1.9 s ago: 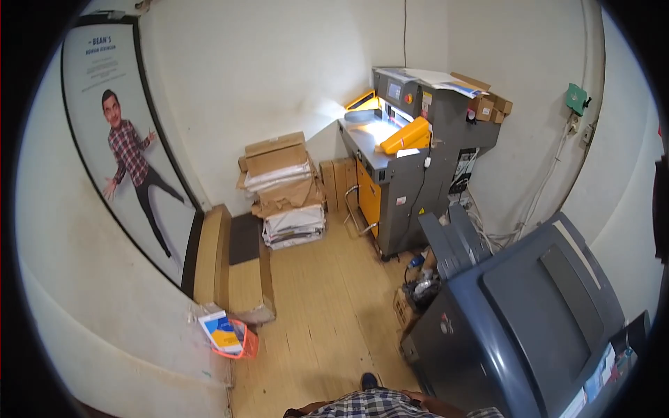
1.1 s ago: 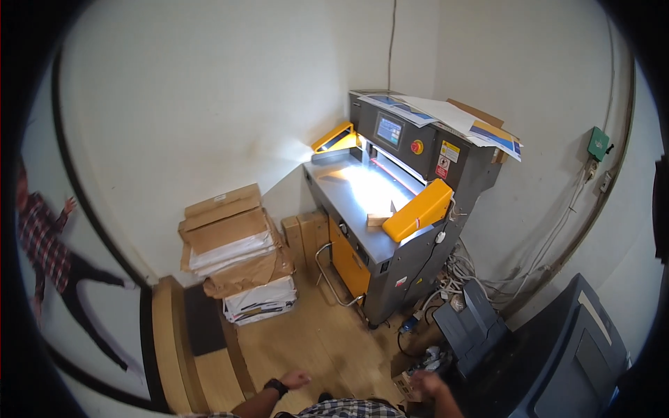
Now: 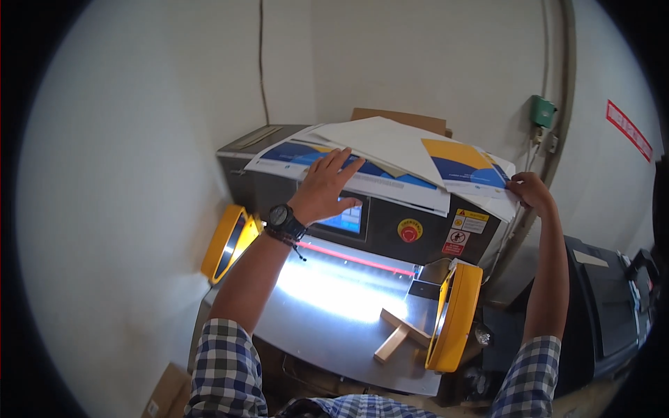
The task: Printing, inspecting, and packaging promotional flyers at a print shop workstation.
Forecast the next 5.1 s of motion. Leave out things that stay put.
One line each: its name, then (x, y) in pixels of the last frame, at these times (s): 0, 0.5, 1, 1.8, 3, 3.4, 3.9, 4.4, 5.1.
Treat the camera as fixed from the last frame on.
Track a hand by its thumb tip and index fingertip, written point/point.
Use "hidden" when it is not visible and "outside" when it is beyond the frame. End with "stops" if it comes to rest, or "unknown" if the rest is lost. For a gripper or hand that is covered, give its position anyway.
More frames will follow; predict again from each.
pile of blue, yellow and white printed sheets: (387, 162) (394, 165) (384, 163) (391, 163) (365, 149) (353, 149) (386, 139) stops
left hand: (355, 206)/(359, 160) (372, 214)/(373, 172) (384, 201)/(377, 164) (318, 125)/(316, 133) (394, 181)/(370, 159) (378, 184)/(353, 162) (382, 185)/(376, 146) outside outside
right hand: (509, 185)/(511, 184) (510, 155)/(515, 150) (522, 189)/(511, 194) (529, 187)/(525, 177) (475, 168)/(457, 157) (461, 186)/(449, 175) (503, 247)/(519, 217) outside outside

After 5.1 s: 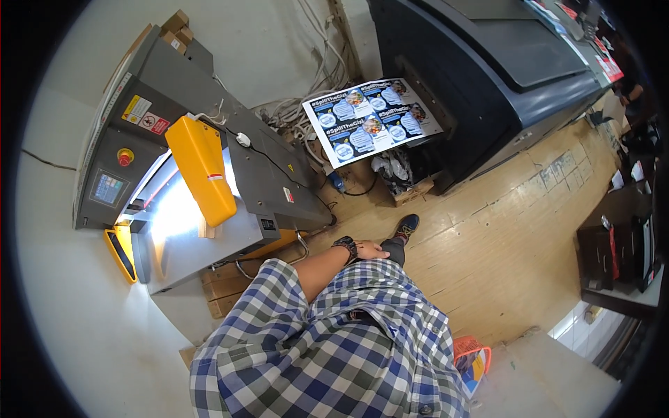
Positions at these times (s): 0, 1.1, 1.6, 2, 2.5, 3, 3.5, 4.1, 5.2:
left hand: (390, 255)/(379, 251) (424, 250)/(423, 250) (416, 242)/(402, 247) (411, 248)/(393, 254) (409, 241)/(392, 247) (410, 243)/(393, 250) (409, 252)/(397, 249) (415, 240)/(406, 248) (413, 237)/(409, 242)
right hand: (445, 323)/(441, 323) (519, 137)/(519, 142) (520, 135)/(519, 147) (523, 138)/(522, 150) (524, 139)/(523, 151) (523, 137)/(523, 149) (525, 138)/(524, 150) (516, 131)/(517, 144) (513, 132)/(516, 145)

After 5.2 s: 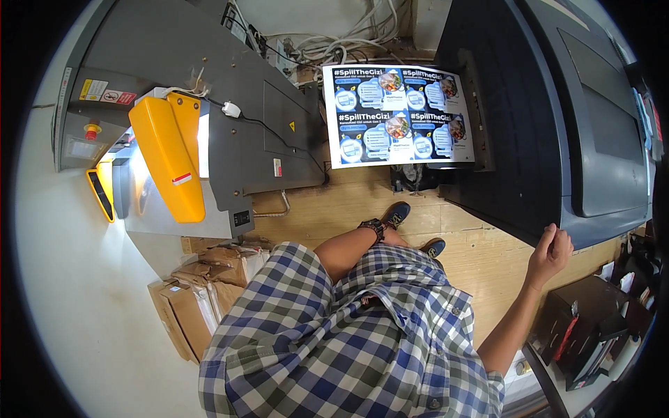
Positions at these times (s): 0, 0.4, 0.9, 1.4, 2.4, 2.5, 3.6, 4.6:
#SpillTheGizi printed flyer sheets: (400, 114) (400, 114) (400, 114) (402, 112) (401, 118) (406, 115) (474, 103) (473, 108)
left hand: (405, 242)/(399, 242) (404, 242)/(400, 242) (372, 209)/(370, 219) (341, 87)/(340, 97) (224, 101)/(248, 87) (224, 100)/(249, 86) (297, 64)/(325, 59) (303, 58)/(323, 51)
right hand: (553, 224)/(547, 234) (554, 224)/(547, 235) (553, 224)/(546, 236) (553, 222)/(548, 233) (531, 201)/(527, 183) (535, 203)/(532, 188) (580, 222)/(581, 208) (570, 221)/(574, 207)

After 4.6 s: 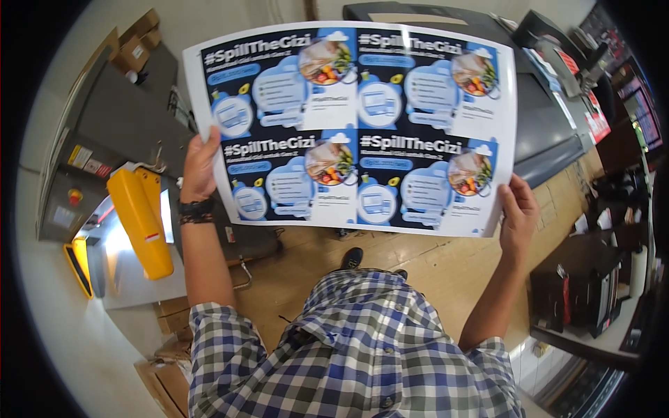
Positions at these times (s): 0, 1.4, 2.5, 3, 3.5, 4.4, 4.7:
#SpillTheGizi printed flyer sheets: (355, 129) (353, 128) (356, 129) (340, 129) (324, 165) (316, 158) (316, 158)
left hand: (213, 128)/(229, 122) (213, 126)/(231, 121) (218, 126)/(234, 120) (243, 145)/(253, 144) (264, 167)/(268, 169) (401, 303)/(392, 294) (440, 302)/(429, 294)
right hand: (504, 186)/(503, 173) (501, 187)/(501, 173) (499, 184)/(500, 173) (529, 223)/(540, 196) (481, 236)/(482, 220) (431, 320)/(428, 318) (451, 328)/(445, 326)

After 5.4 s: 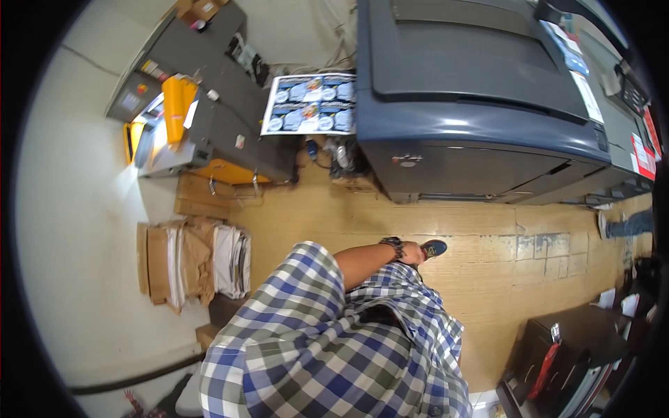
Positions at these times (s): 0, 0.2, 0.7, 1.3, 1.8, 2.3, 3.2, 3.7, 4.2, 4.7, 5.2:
#SpillTheGizi printed flyer sheets: (311, 103) (311, 103) (311, 103) (306, 103) (226, 84) (225, 79) (238, 76) (238, 77) (246, 79) (272, 92) (264, 97)
left hand: (419, 264)/(415, 263) (356, 252)/(354, 254) (261, 141)/(252, 143) (277, 104)/(277, 102) (184, 96)/(191, 92) (177, 96)/(184, 92) (178, 101)/(185, 96) (180, 103)/(187, 98) (187, 104)/(193, 100) (225, 116)/(232, 115) (222, 106)/(226, 108)
right hand: (445, 326)/(442, 322) (442, 316)/(440, 314) (403, 259)/(402, 258) (345, 161)/(349, 158) (277, 63)/(274, 44) (287, 59)/(289, 58) (327, 54)/(328, 54) (324, 42)/(329, 42) (326, 44)/(331, 46) (275, 106)/(278, 75) (280, 222)/(292, 203)

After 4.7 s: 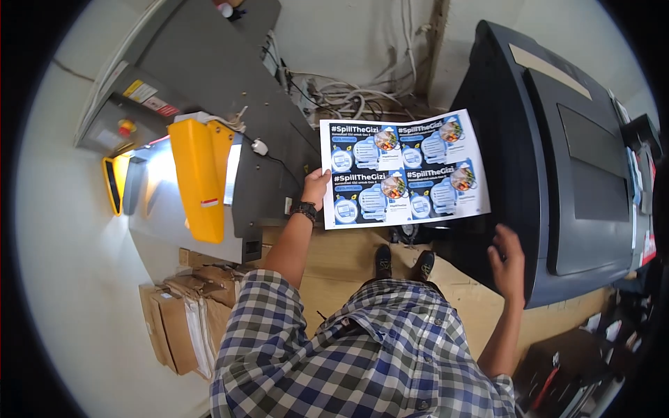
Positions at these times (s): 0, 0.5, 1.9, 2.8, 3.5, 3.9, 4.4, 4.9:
left hand: (329, 170)/(334, 169) (332, 160)/(328, 160) (550, 317)/(546, 314) (624, 249)/(623, 247) (619, 241)/(619, 241) stops
right hand: (492, 251)/(499, 228) (457, 312)/(461, 297) (509, 356)/(509, 357) (646, 218)/(645, 210) (650, 192)/(650, 183) (651, 185)/(653, 170) (645, 192)/(646, 179) (644, 193)/(644, 182)

